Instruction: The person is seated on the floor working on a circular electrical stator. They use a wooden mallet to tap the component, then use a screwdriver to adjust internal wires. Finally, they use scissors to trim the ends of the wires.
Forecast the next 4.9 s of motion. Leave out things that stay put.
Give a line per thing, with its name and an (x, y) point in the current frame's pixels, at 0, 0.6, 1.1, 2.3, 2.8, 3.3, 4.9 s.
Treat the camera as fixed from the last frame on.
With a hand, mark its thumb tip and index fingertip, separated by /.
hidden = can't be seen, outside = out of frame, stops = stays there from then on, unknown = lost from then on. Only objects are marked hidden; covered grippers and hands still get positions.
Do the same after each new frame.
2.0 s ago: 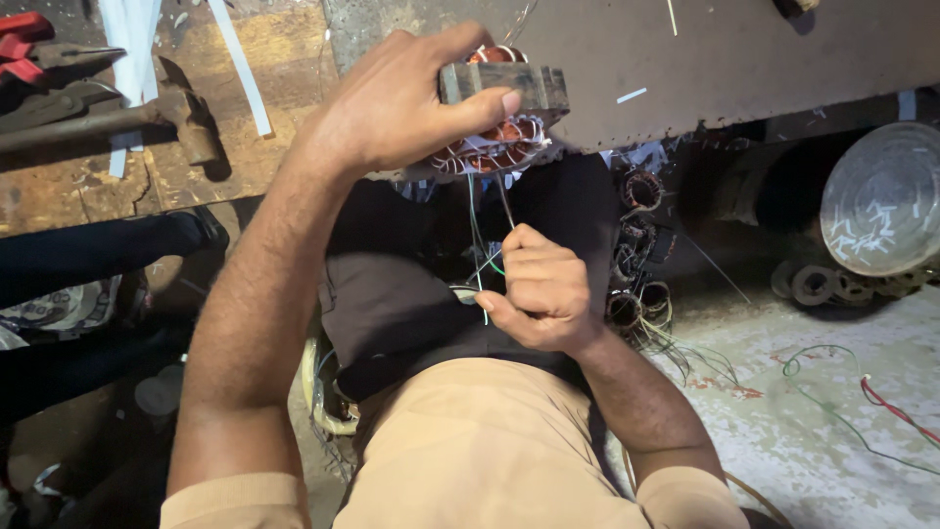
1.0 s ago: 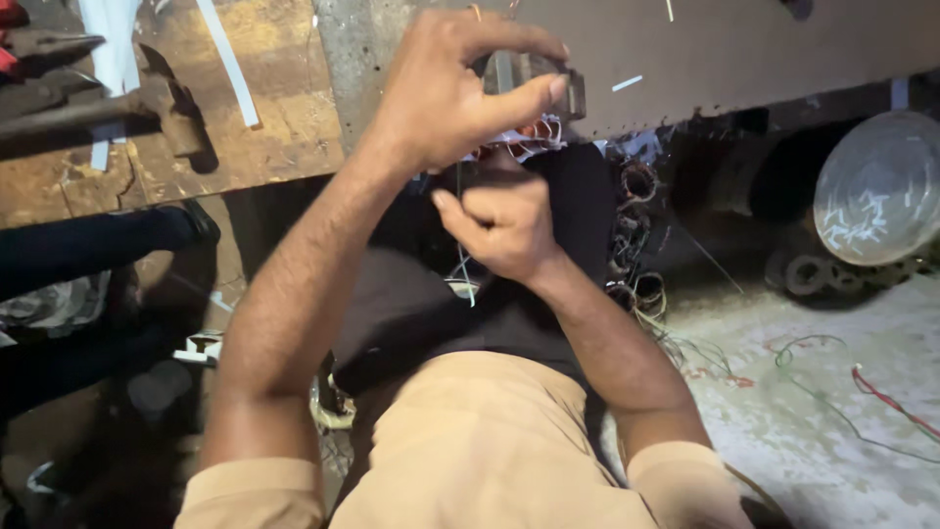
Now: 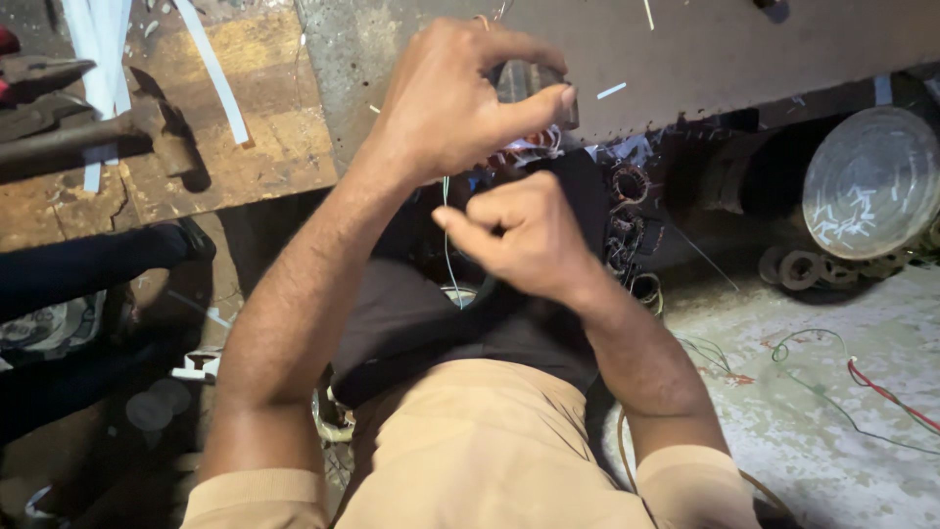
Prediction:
copper-wound stator with dark red coils and lead wires: (526, 106) (523, 128) (540, 109) (533, 141) (549, 145) (519, 106) (465, 48)
red-handled screwdriver: (510, 192) (515, 196) hidden (527, 202) (557, 211) (591, 220) hidden
left hand: (562, 99)/(549, 60) (569, 95)/(556, 69) (578, 117)/(564, 85) (604, 122)/(571, 80) (609, 126)/(570, 96) (589, 51)/(552, 38) (667, 446)/(688, 411)
right hand: (446, 219)/(502, 245) (479, 262)/(534, 285) (460, 232)/(515, 257) (501, 264)/(549, 293) (459, 215)/(499, 243) (553, 295)/(590, 324) unknown

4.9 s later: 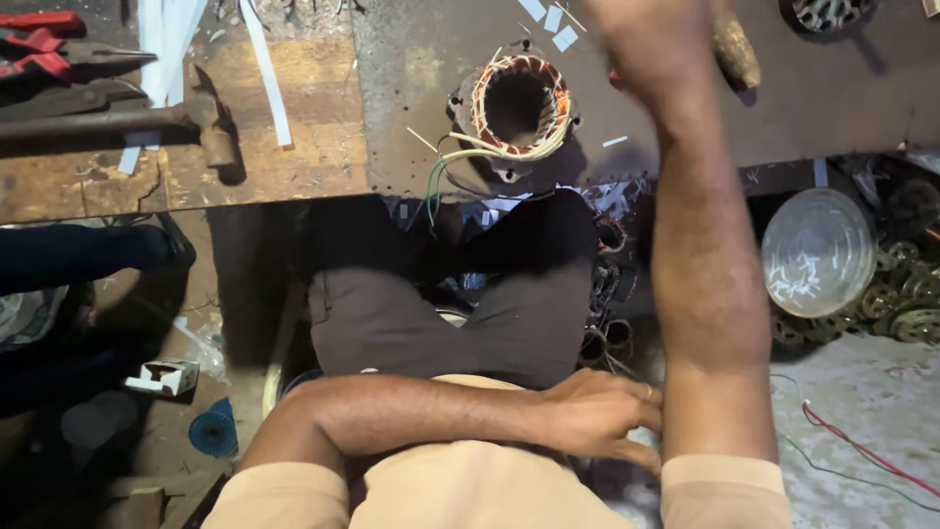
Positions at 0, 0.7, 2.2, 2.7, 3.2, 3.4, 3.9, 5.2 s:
copper-wound stator with dark red coils and lead wires: (515, 110) (515, 110) (515, 110) (485, 77) (441, 74) (447, 83) (453, 96) (453, 96)
large metal scissors: hidden hidden hidden hidden outside (599, 91) (555, 28) (552, 222)
left hand: (653, 464)/(672, 433) (686, 430)/(679, 414) (587, 81)/(573, 68) (529, 105)/(515, 95) (538, 98)/(515, 97) (505, 109)/(485, 101) (671, 124)/(674, 100) (529, 148)/(532, 145)

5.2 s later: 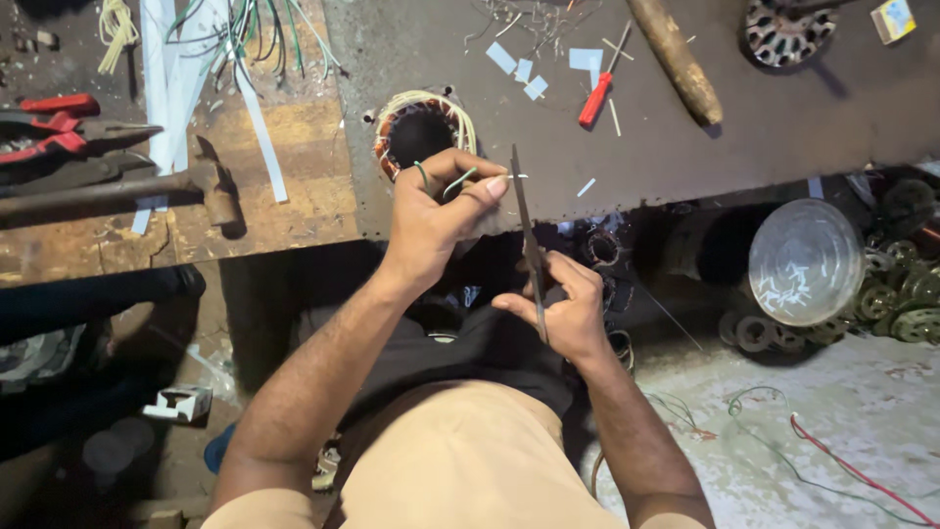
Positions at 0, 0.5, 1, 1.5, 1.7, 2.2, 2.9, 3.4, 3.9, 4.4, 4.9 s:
large metal scissors: (532, 247) (534, 243) (533, 237) (535, 231) (534, 230) (601, 204) (557, 242) (553, 239) (550, 233) (554, 235) (615, 199)
left hand: (498, 187)/(502, 182) (499, 186)/(504, 179) (495, 180)/(500, 176) (492, 171)/(500, 172) (494, 169)/(502, 170) (507, 178)/(505, 158) (514, 182)/(517, 175) (514, 176)/(516, 175) (509, 175)/(519, 174) (513, 168)/(523, 172) (508, 164)/(517, 162)
right hand: (492, 302)/(524, 266) (502, 289)/(534, 251) (501, 279)/(533, 241) (504, 273)/(537, 231) (501, 276)/(533, 237) (556, 241)/(564, 235) (524, 292)/(561, 248) (523, 285)/(559, 244) (517, 279)/(556, 238) (522, 274)/(558, 240) (575, 237)/(580, 231)

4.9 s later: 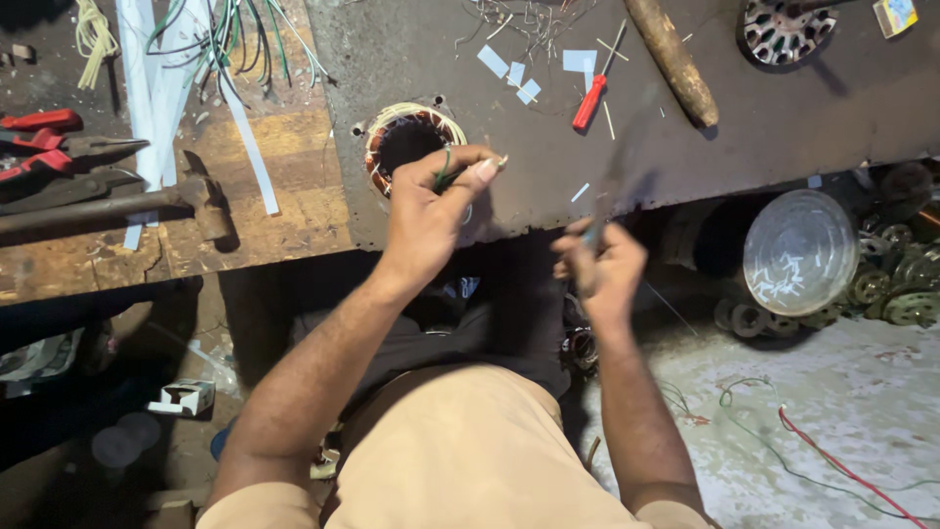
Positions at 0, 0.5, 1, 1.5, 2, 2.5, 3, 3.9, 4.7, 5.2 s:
large metal scissors: (607, 198) (561, 240) (565, 240) (566, 238) (550, 239) (553, 232) (553, 235) (560, 242) (566, 233) (569, 148)
left hand: (495, 169)/(505, 166) (516, 175)/(525, 174) (520, 182)/(520, 169) (526, 181)/(527, 168) (523, 167)/(522, 161) (510, 168)/(517, 180) (508, 166)/(519, 182) (512, 171)/(520, 181) (515, 175)/(523, 177) (596, 344)/(597, 329)
right hand: (566, 237)/(572, 230) (517, 299)/(567, 246) (534, 293)/(575, 247) (532, 289)/(569, 245) (508, 289)/(539, 254) (524, 271)/(560, 234) (522, 267)/(550, 235) (525, 272)/(557, 238) (529, 266)/(564, 238) (580, 192)/(591, 165)

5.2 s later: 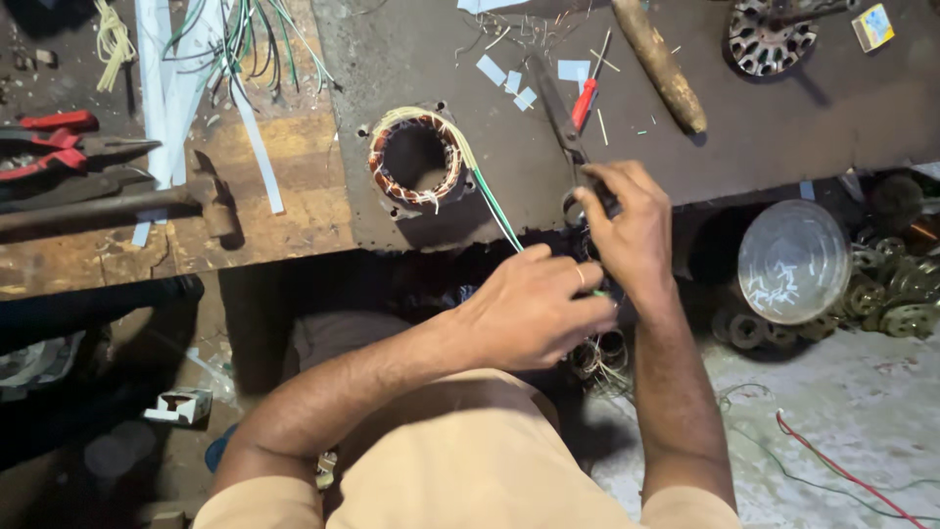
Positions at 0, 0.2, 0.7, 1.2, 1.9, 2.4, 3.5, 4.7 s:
left hand: (596, 339)/(597, 324) (596, 401)/(588, 375) (493, 162)/(503, 149) (494, 140)/(501, 127) (490, 135)/(494, 111) (493, 119)/(478, 112) (464, 209)/(436, 170) (591, 80)/(572, 69)
right hand: (581, 193)/(591, 166) (516, 225)/(496, 225) (647, 211)/(643, 207) (496, 169)/(500, 153) (520, 107)/(499, 122) (509, 137)/(505, 117) (587, 228)/(571, 226) (615, 308)/(610, 314)

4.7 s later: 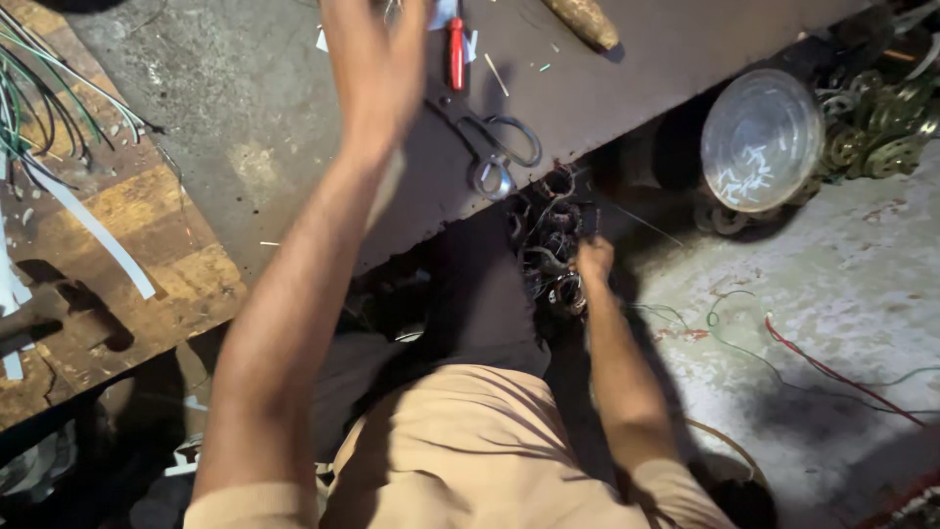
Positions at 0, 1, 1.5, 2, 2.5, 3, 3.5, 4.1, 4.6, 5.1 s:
large metal scissors: (463, 121) (463, 121) (463, 121) (463, 121) (463, 121) (463, 121) (492, 197) (489, 273) (481, 291) (477, 286)
copper-wound stator with orange coils and lead wires: hidden hidden (636, 263) (190, 298) (213, 187) (211, 179) stops
left hand: outside (401, 113)/(392, 95) (384, 122)/(379, 101) (313, 321)/(154, 257) (303, 238)/(238, 202) (438, 365)/(437, 346) (391, 287)/(429, 281) (382, 281)/(416, 280) (381, 276)/(391, 262) (383, 258)/(392, 246)
right hand: (580, 228)/(576, 236) (560, 177)/(556, 173) (708, 257)/(710, 251) (334, 306)/(330, 302) (506, 286)/(510, 259) (571, 201)/(591, 191) (507, 271)/(510, 215) (456, 362)/(482, 298) (456, 366)/(478, 302) (446, 357)/(472, 299)

